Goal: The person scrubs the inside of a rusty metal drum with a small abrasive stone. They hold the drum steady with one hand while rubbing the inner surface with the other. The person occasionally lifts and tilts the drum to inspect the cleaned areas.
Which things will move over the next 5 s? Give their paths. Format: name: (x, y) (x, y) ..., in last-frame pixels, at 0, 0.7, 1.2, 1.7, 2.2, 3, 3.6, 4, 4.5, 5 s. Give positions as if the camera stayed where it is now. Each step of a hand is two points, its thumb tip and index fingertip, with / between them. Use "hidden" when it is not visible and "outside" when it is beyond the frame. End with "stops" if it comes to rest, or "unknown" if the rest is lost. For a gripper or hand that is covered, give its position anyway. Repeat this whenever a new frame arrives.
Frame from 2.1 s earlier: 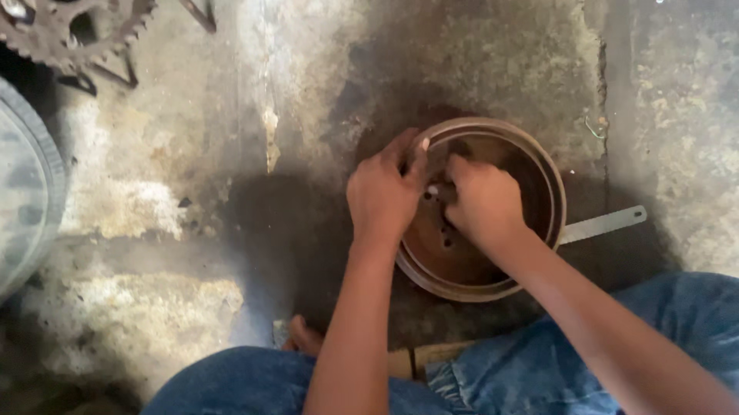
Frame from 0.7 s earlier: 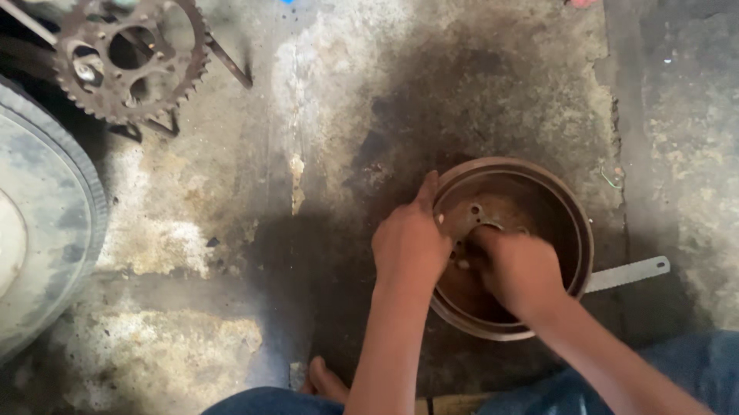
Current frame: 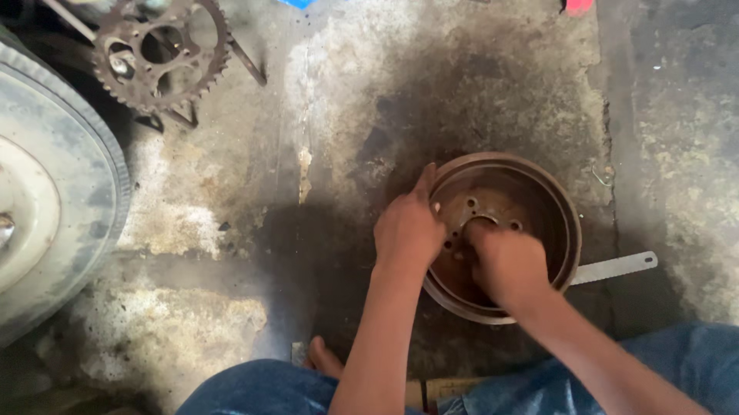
small dark abrasive stone: (465, 243) (473, 248) (462, 224) (466, 243) (459, 235) (459, 237) (454, 226) (457, 242) (456, 241) (532, 207)
right hand: (477, 251)/(471, 237) (474, 251)/(473, 238) (472, 235)/(467, 218) (477, 261)/(474, 238) (471, 245)/(467, 221) (473, 251)/(467, 233) (469, 242)/(464, 218) (469, 261)/(465, 237) (465, 253)/(463, 231) (515, 210)/(536, 205)

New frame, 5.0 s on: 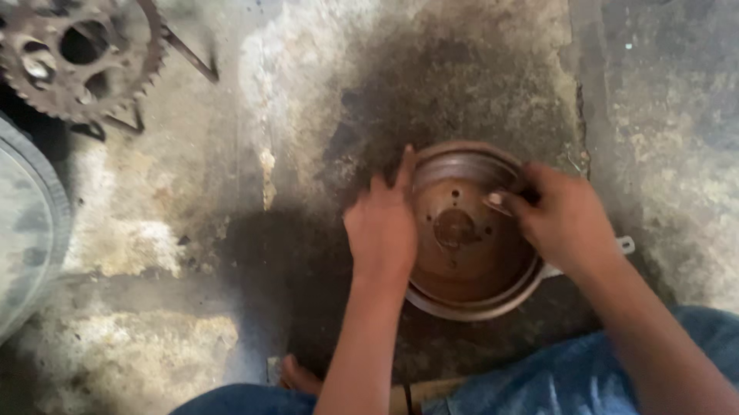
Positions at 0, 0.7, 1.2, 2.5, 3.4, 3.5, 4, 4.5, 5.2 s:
small dark abrasive stone: (509, 194) (446, 240) (443, 249) (436, 220) (445, 245) (432, 225) (444, 238) (434, 221) (430, 220)
left hand: (406, 196)/(403, 140) (411, 200)/(388, 152) (402, 198)/(387, 143) (417, 192)/(389, 148) (415, 193)/(386, 145) (419, 197)/(389, 148) (422, 195)/(389, 148) stops
right hand: (491, 198)/(513, 190) (459, 252)/(443, 231) (451, 252)/(450, 239) (434, 228)/(443, 214) (450, 247)/(444, 231) (438, 233)/(438, 225) (451, 245)/(446, 229) (442, 236)/(438, 224) (438, 230)/(435, 215)

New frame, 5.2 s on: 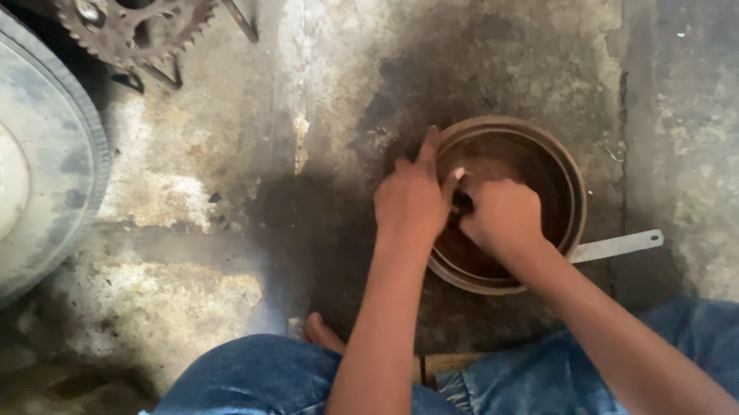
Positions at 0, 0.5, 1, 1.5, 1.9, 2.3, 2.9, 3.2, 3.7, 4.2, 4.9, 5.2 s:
small dark abrasive stone: (461, 202) (477, 226) (469, 200) (453, 210) (451, 216) (458, 194) (458, 199) (468, 191) hidden hidden (479, 193) (469, 197)
left hand: (459, 179)/(430, 127) (435, 196)/(398, 176) (440, 167)/(413, 137) (432, 187)/(418, 130) (433, 192)/(418, 130) (426, 192)/(417, 132) (431, 190)/(419, 128) (434, 189)/(422, 129) (427, 179)/(424, 126) (428, 181)/(423, 126) (447, 171)/(426, 121) (435, 184)/(413, 134)
right hand: (468, 212)/(465, 198) (490, 231)/(483, 212) (477, 204)/(474, 190) (447, 204)/(454, 194) (451, 214)/(456, 199) (458, 208)/(468, 202) (464, 218)/(470, 210) (472, 202)/(477, 203) (455, 219)/(462, 221) (460, 239)/(464, 238) (481, 201)/(480, 180) (472, 211)/(469, 194)

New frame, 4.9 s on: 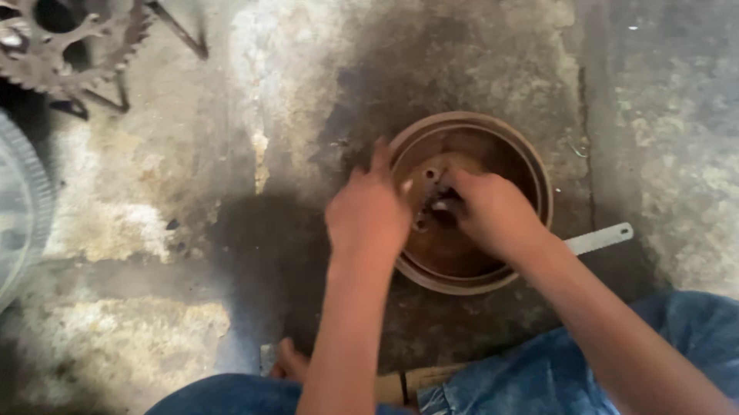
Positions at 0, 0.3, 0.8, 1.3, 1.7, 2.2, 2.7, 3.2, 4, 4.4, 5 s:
rusty metal brake drum: (464, 203) (463, 197) (461, 200) (467, 185) (463, 210) (461, 203) stops
small dark abrasive stone: (442, 197) (434, 201) (435, 216) (436, 193) (436, 227) (434, 225) (478, 181) (431, 206) (432, 206) (432, 208) (446, 220)
left hand: (407, 177)/(381, 126) (396, 191)/(369, 140) (396, 196)/(365, 130) (405, 187)/(365, 120) (398, 200)/(363, 137) (398, 199)/(366, 139) (397, 205)/(367, 147) (398, 199)/(369, 141) (397, 188)/(371, 149) (394, 187)/(373, 151) (395, 193)/(369, 139)
right hand: (445, 205)/(442, 184) (438, 215)/(434, 198) (442, 226)/(437, 211) (436, 196)/(437, 181) (442, 232)/(434, 215) (443, 234)/(438, 217) (478, 188)/(475, 169) (439, 220)/(427, 206) (451, 233)/(423, 212) (450, 235)/(428, 220) (461, 245)/(444, 233)

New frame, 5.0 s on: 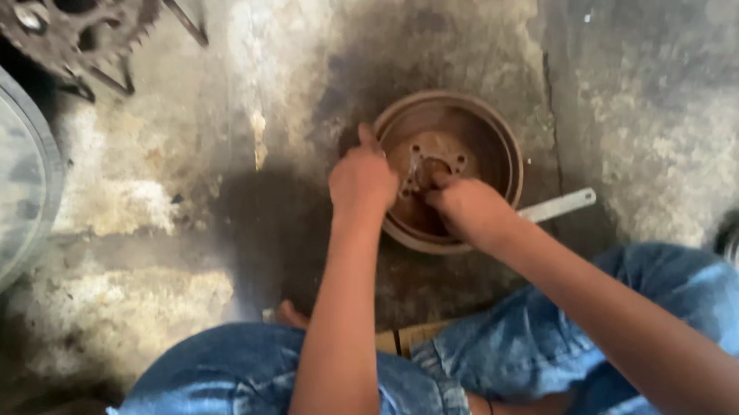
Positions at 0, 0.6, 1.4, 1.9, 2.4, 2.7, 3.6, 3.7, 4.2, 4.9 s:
rusty metal brake drum: (446, 172) (445, 167) (449, 173) (449, 171) (448, 183) (448, 172) (450, 180) (454, 193) (446, 188) (450, 179)
small dark abrasive stone: (431, 191) (417, 177) (414, 190) (417, 194) (421, 180) (421, 184) (422, 196) (422, 197) (417, 199) (482, 133)
left hand: (384, 167)/(360, 121) (391, 149)/(365, 128) (386, 161)/(365, 132) (385, 159)/(361, 126) (392, 150)/(370, 134) (389, 151)/(369, 134) (388, 157)/(367, 134) (391, 163)/(367, 142) (386, 156)/(364, 137) (392, 152)/(373, 147)
right hand: (445, 212)/(430, 204) (447, 199)/(412, 191) (428, 201)/(415, 194) (433, 206)/(419, 193) (424, 183)/(408, 169) (427, 200)/(421, 177) (434, 205)/(427, 190) (430, 197)/(421, 177) (442, 193)/(431, 178) (487, 133)/(501, 122)

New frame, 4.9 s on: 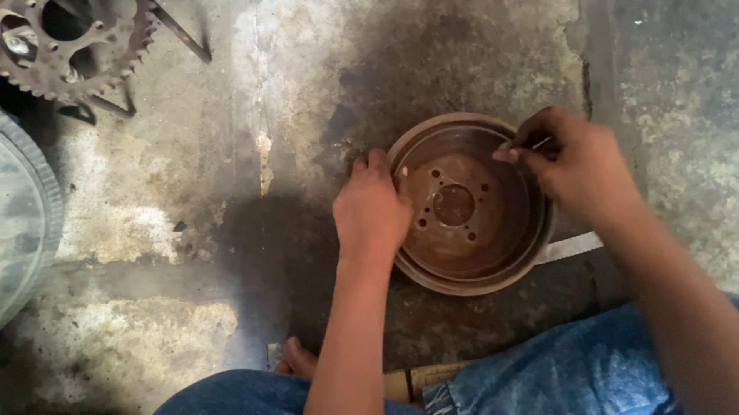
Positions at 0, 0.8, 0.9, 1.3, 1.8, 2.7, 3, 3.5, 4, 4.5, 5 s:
small dark abrasive stone: (506, 152) (483, 176) (473, 179) hidden hidden hidden hidden hidden (424, 198) (445, 165) (424, 173)
left hand: (402, 172)/(381, 164) (393, 166)/(369, 168) (392, 164)/(368, 163) (393, 163)/(370, 162) (405, 161)/(366, 134) (397, 170)/(377, 139) (394, 171)/(376, 140) (390, 165)/(371, 138) (376, 147)/(374, 145) (363, 144)/(372, 156) (364, 141)/(373, 148)
right hand: (511, 154)/(528, 140) (489, 180)/(490, 166) (482, 185)/(481, 175) (487, 194)/(482, 166) (484, 206)/(473, 177) (484, 208)/(475, 184) (482, 202)/(474, 179) (482, 221)/(474, 191) (435, 210)/(425, 185) (449, 196)/(445, 172) (424, 176)/(425, 158)

